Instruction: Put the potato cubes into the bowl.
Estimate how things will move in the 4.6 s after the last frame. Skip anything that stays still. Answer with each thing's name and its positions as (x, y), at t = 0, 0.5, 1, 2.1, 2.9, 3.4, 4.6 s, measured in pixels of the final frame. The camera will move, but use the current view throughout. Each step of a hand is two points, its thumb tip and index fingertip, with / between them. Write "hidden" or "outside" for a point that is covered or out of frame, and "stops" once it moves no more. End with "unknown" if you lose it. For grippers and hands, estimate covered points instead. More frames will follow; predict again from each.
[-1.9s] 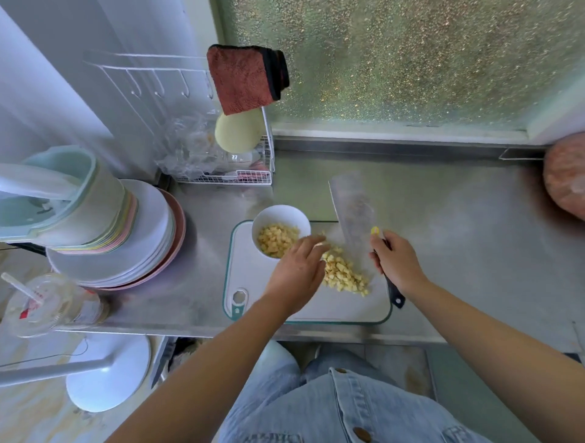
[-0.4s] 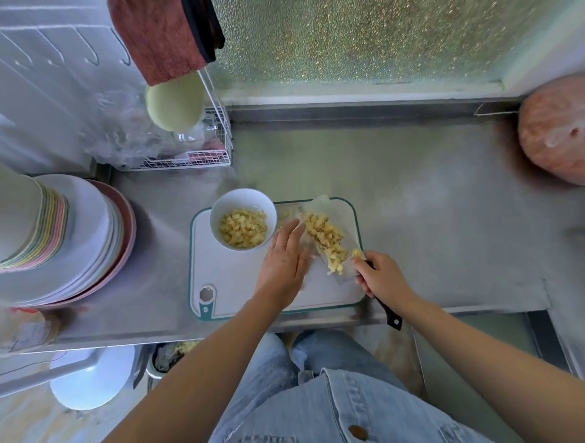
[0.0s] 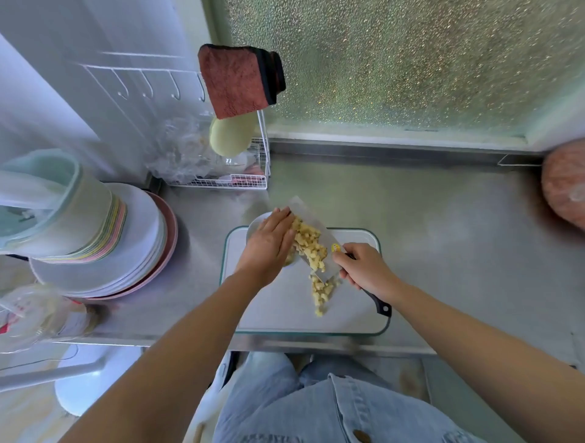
cleaver with black handle: (324, 242) (311, 245) (309, 246) (304, 240) (303, 228) (304, 228) (320, 237)
bunch of potato cubes: (309, 243) (303, 247) (298, 246) (291, 249) (291, 245) (278, 244) (278, 244)
left hand: (291, 228)/(291, 212) (291, 236)/(295, 218) (279, 241)/(283, 232) (274, 246)/(277, 232) (276, 251)/(280, 231) (280, 260)/(288, 239) (280, 245)/(280, 231)
right hand: (336, 255)/(348, 266) (326, 252)/(339, 261) (324, 249)/(339, 259) (318, 245)/(325, 257) (318, 234)/(321, 249) (322, 232)/(326, 246) (339, 239)/(347, 258)

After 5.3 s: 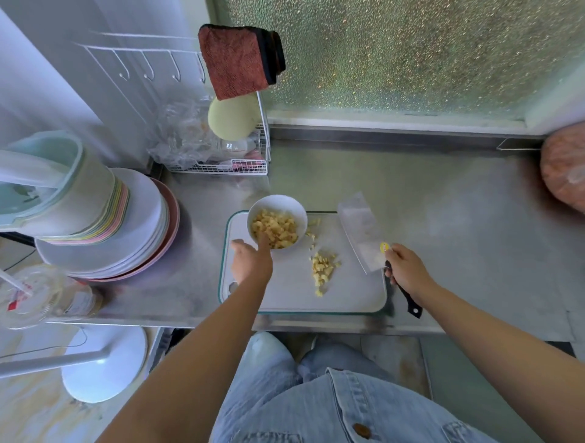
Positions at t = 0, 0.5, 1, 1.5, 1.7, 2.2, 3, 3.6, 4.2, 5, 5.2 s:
cleaver with black handle: (368, 242) (343, 213) (345, 256) (335, 241) (347, 259) (345, 258) (356, 279) (339, 271) (329, 239) (292, 226) (286, 227)
small white bowl: (277, 222) (249, 217) (247, 218) (249, 218) (248, 218) (248, 218) (249, 217) (249, 217) (247, 212) (253, 230) (253, 229)
bunch of potato cubes: (275, 228) (249, 223) (247, 223) (248, 223) (247, 223) (248, 223) (249, 224) (249, 224) hidden hidden hidden
bunch of potato cubes: (322, 269) (322, 269) (322, 277) (323, 272) (323, 277) (323, 277) (329, 272) (324, 250) (318, 218) (274, 209) (269, 215)
left hand: (264, 236)/(247, 242) (236, 237)/(238, 239) (237, 238)/(240, 241) (241, 237)/(250, 247) (244, 234)/(254, 246) (254, 245)/(261, 257) (314, 273)/(298, 255) (329, 253)/(312, 236) (257, 223)/(253, 209) (232, 240)/(219, 235) (261, 209)/(263, 188)
right hand: (386, 249)/(392, 261) (368, 218)/(359, 218) (372, 257)/(361, 254) (362, 244)/(350, 242) (374, 256)/(363, 255) (374, 259)/(360, 256) (371, 285)/(381, 300) (347, 285)/(354, 301) (343, 242)/(347, 255) (306, 224)/(316, 241) (299, 225)/(310, 239)

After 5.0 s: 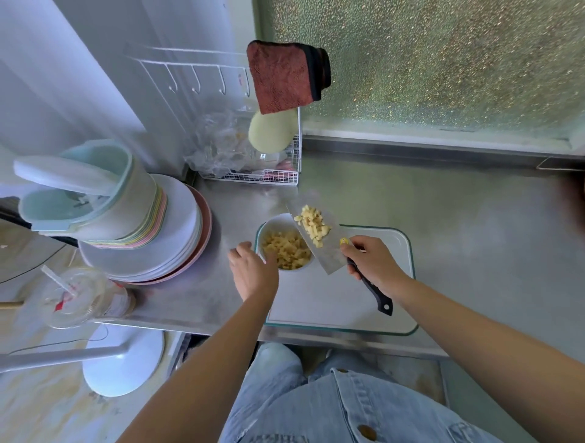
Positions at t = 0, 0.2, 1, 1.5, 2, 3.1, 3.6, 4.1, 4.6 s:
cleaver with black handle: (327, 242) (321, 242) (320, 232) (318, 227) (326, 222) (275, 254) (283, 242) (393, 242) (391, 259)
bunch of potato cubes: (313, 225) (308, 231) (296, 243) stops
left hand: (265, 251)/(251, 246) (298, 223)/(299, 202) (307, 246)/(312, 228) (306, 259)/(312, 236) (295, 239)/(295, 232) (258, 246)/(267, 248) (269, 237)/(273, 240) (350, 263)/(346, 257) (324, 266)/(329, 257)
right hand: (341, 241)/(351, 259) (334, 241)/(345, 256) (333, 231)/(342, 249) (336, 228)/(343, 245) (340, 230)/(349, 244) (294, 245)/(283, 227) (302, 250)/(296, 234) (404, 263)/(410, 275) (399, 272)/(401, 281)

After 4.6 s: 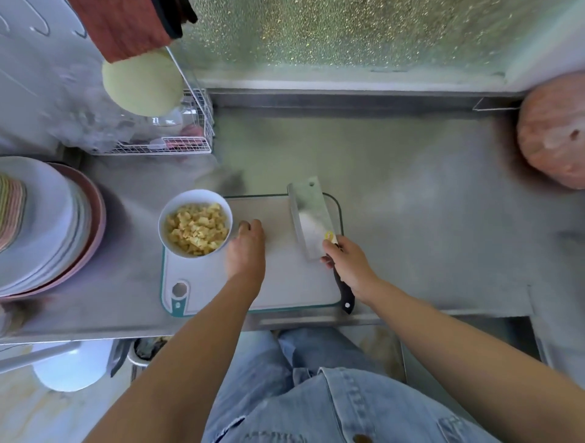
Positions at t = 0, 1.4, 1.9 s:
cleaver with black handle: (315, 228) (274, 231) (270, 231)
small white bowl: (196, 224) (198, 224) (125, 233)
bunch of potato cubes: (197, 228) (194, 231) (121, 241)
left hand: (248, 244)/(253, 233) (176, 247)/(179, 247) (116, 261)/(122, 266)
right hand: (325, 241)/(327, 251) (285, 245)/(294, 253) (285, 244)/(290, 255)

